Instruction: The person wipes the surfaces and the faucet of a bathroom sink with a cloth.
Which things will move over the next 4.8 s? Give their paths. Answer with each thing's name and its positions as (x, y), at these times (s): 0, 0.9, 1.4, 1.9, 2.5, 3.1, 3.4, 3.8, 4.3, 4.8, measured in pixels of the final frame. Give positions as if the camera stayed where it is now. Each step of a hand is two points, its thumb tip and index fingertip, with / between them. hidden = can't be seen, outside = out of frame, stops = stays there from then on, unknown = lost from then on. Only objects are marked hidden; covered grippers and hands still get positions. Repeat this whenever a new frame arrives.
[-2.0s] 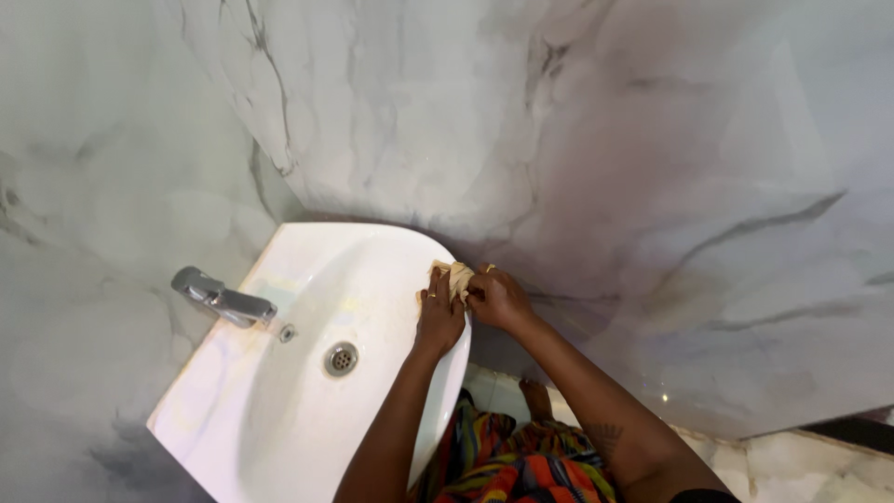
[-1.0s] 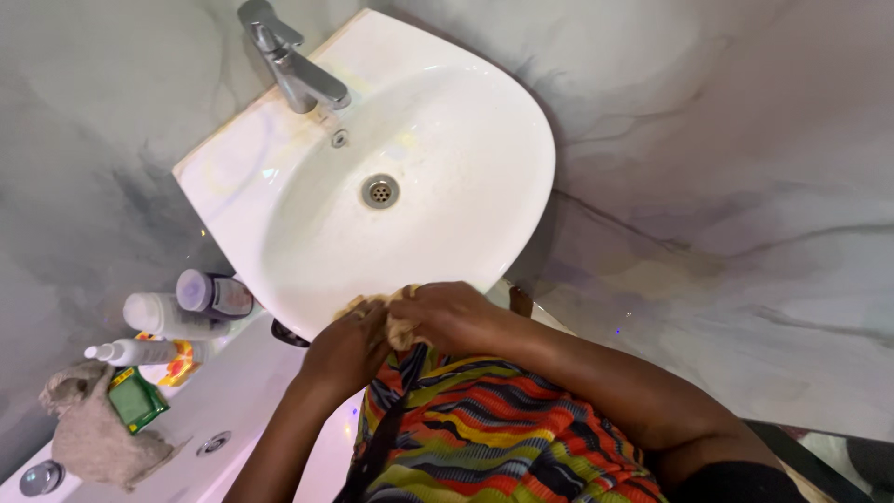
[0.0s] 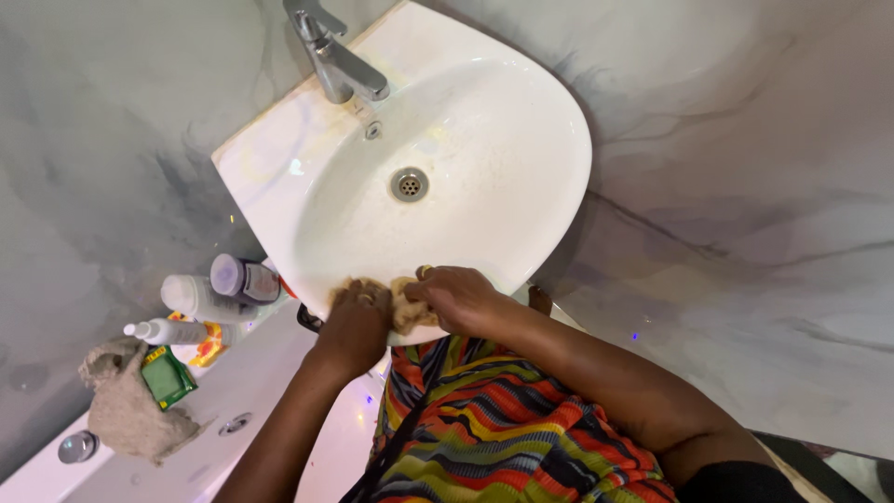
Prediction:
beige cleaning cloth: (400, 305) (471, 280) (478, 230) (496, 238) (500, 202) (495, 192) (498, 169) (468, 133) (465, 161) (466, 238)
left hand: (383, 324)/(384, 295) (458, 290)/(456, 269) (470, 236)/(466, 223) (490, 239)/(483, 231) (502, 223)/(493, 203) (493, 221)/(493, 187) (504, 210)/(498, 170) (467, 163)/(448, 121) (476, 198)/(478, 168) (467, 250)/(453, 223)
right hand: (438, 305)/(415, 300) (497, 268)/(490, 264) (493, 228)/(491, 219) (512, 220)/(510, 215) (525, 203)/(522, 197) (520, 213)/(522, 198) (519, 196)/(522, 186) (489, 155)/(487, 140) (485, 176)/(485, 169) (480, 250)/(477, 233)

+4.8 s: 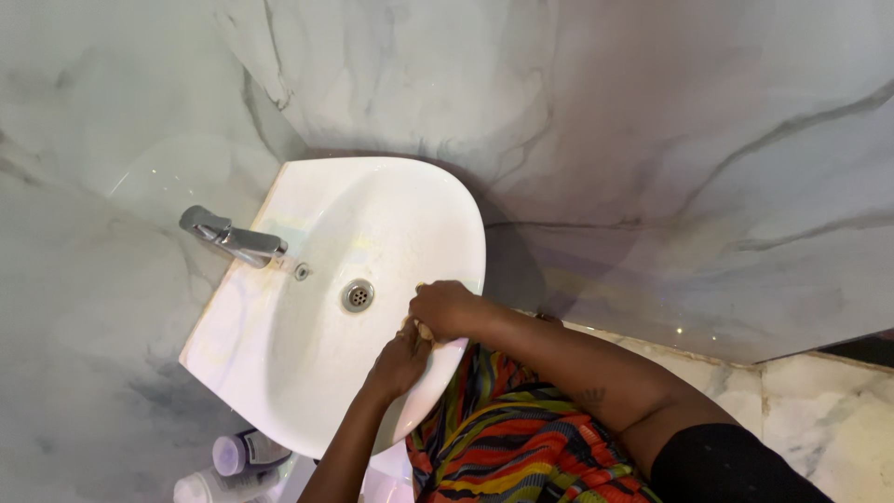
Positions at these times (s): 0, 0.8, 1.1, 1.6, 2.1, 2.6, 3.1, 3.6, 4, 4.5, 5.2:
beige cleaning cloth: (420, 330) (468, 290) (473, 248) (477, 209) (468, 205) (463, 273) (418, 371) (413, 334) (418, 347) (424, 364) (423, 347)
left hand: (426, 339)/(408, 319) (488, 317)/(456, 289) (498, 266)/(463, 241) (499, 230)/(460, 204) (505, 225)/(457, 193) (496, 295)/(461, 259) (444, 384)/(426, 377) (420, 335)/(403, 319) (425, 356)/(425, 369) (432, 358)/(423, 363) (428, 345)/(410, 330)
right hand: (435, 335)/(426, 321) (492, 308)/(482, 294) (507, 262)/(494, 248) (498, 242)/(484, 221) (495, 223)/(484, 210) (480, 292)/(470, 281) (436, 371)/(430, 372) (430, 331)/(413, 335) (435, 340)/(426, 345) (426, 351)/(415, 354) (439, 351)/(421, 344)

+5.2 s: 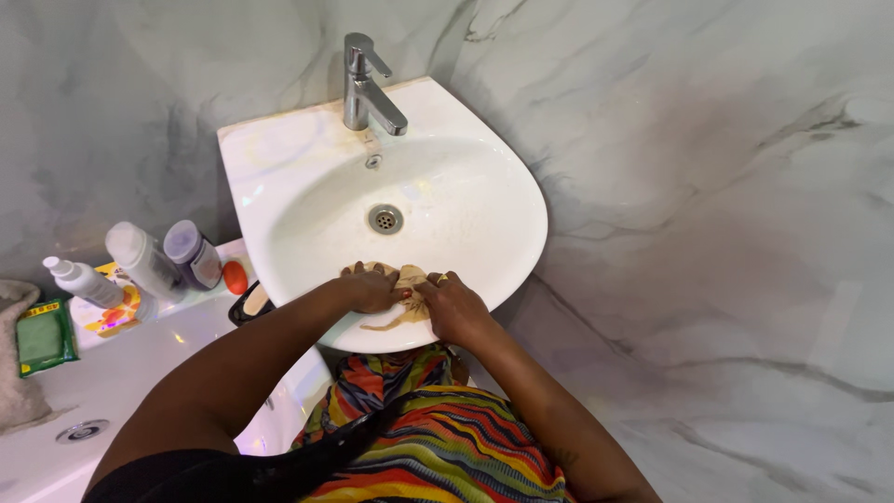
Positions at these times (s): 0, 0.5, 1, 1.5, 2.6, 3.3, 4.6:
beige cleaning cloth: (409, 291) (414, 286) (426, 254) (431, 225) (389, 288) (392, 276) (471, 298)
left hand: (410, 294)/(398, 271) (413, 289)/(409, 260) (427, 263)/(423, 229) (430, 239)/(430, 198) (405, 333)/(365, 337) (410, 330)/(373, 293) (474, 362)/(459, 295)
right hand: (431, 304)/(419, 287) (429, 298)/(424, 281) (448, 278)/(434, 259) (443, 262)/(436, 235) (408, 312)/(405, 311) (432, 300)/(406, 272) (483, 322)/(481, 310)

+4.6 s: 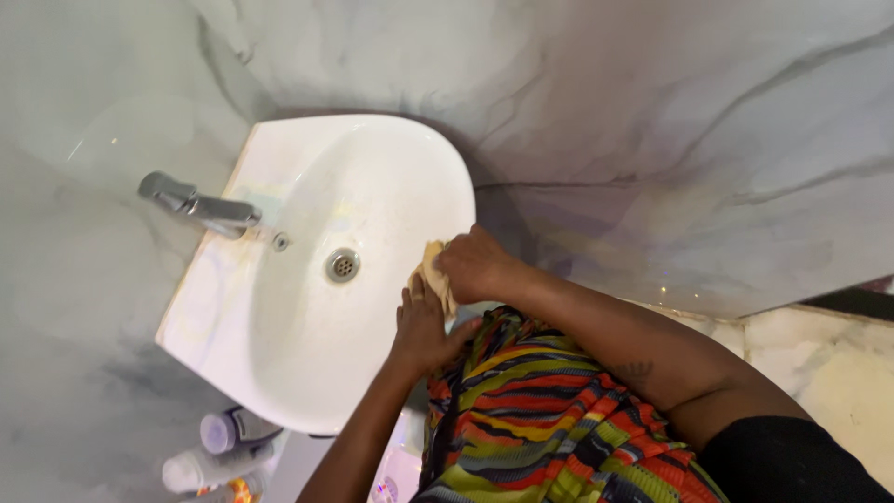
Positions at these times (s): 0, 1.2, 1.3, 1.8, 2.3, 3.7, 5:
beige cleaning cloth: (436, 277) (470, 198) (473, 205) (434, 345) (377, 403) (458, 145) (397, 364)
left hand: (481, 325)/(429, 279) (484, 247)/(468, 193) (491, 251)/(473, 197) (429, 385)/(424, 353) (392, 432)/(375, 420) (444, 132)/(434, 130) (410, 398)/(427, 396)
right hand: (460, 288)/(452, 278) (487, 228)/(486, 189) (494, 233)/(491, 198) (458, 357)/(433, 334) (401, 403)/(377, 399) (500, 246)/(485, 215) (464, 348)/(461, 337)

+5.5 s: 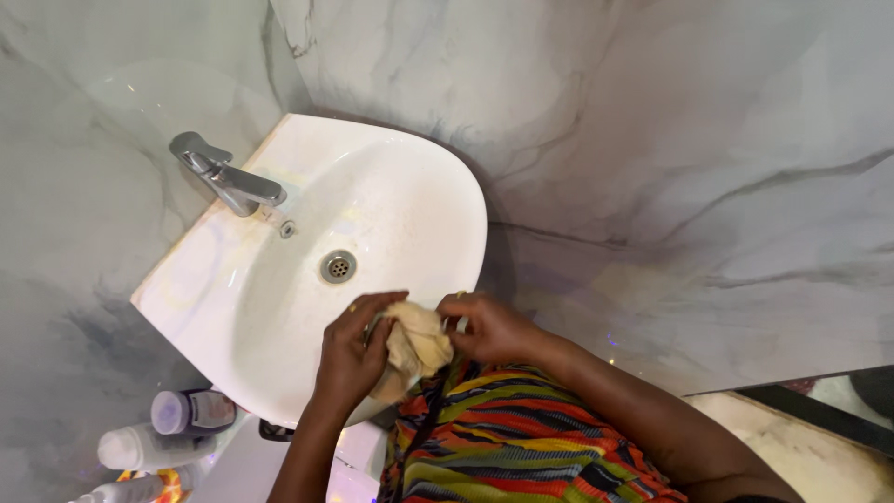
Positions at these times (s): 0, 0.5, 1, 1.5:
beige cleaning cloth: (413, 344) (419, 293) (400, 334) (407, 301)
left hand: (391, 318)/(404, 294) (368, 297)/(368, 286) (368, 333)/(368, 307) (443, 298)/(429, 269)
right hand: (444, 336)/(436, 325) (463, 269)/(460, 266) (455, 373)/(441, 359) (459, 328)/(444, 314)

